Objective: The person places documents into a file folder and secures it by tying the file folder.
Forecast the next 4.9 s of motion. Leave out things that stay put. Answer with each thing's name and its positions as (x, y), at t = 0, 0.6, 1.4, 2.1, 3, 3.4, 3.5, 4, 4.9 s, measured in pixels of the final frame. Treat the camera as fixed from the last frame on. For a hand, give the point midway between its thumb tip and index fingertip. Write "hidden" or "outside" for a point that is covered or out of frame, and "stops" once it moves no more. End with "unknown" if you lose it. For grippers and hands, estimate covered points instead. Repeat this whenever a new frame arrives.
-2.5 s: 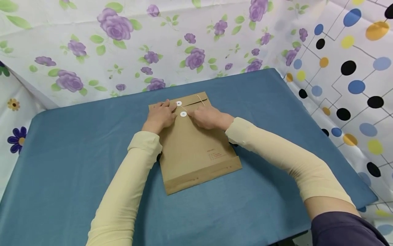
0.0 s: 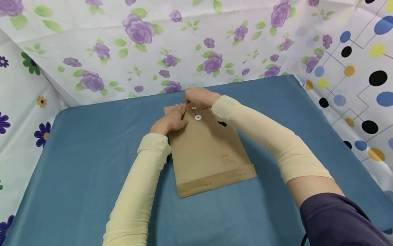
white closure string: (189, 109) (190, 106) (198, 106) (201, 111) (203, 116) (203, 117) (203, 118) (203, 120) (199, 118)
right hand: (188, 108) (188, 105) (196, 105) (204, 112) (206, 119) (204, 122) (203, 123) (203, 124) (199, 125)

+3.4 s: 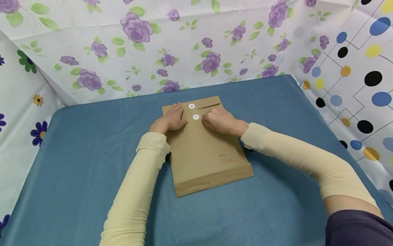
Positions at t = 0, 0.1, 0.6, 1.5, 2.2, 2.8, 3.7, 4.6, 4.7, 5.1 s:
white closure string: (201, 117) (201, 117) (201, 119) (197, 117) (190, 120) (188, 112) (194, 110) (197, 111) stops
right hand: (202, 121) (201, 122) (201, 123) (197, 124) (189, 122) (189, 113) (193, 112) (198, 114) stops

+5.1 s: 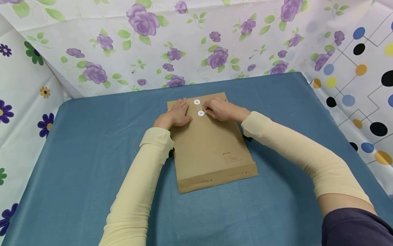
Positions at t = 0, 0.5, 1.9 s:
white closure string: (203, 109) (204, 112) (203, 121)
right hand: (204, 112) (205, 117) (204, 136)

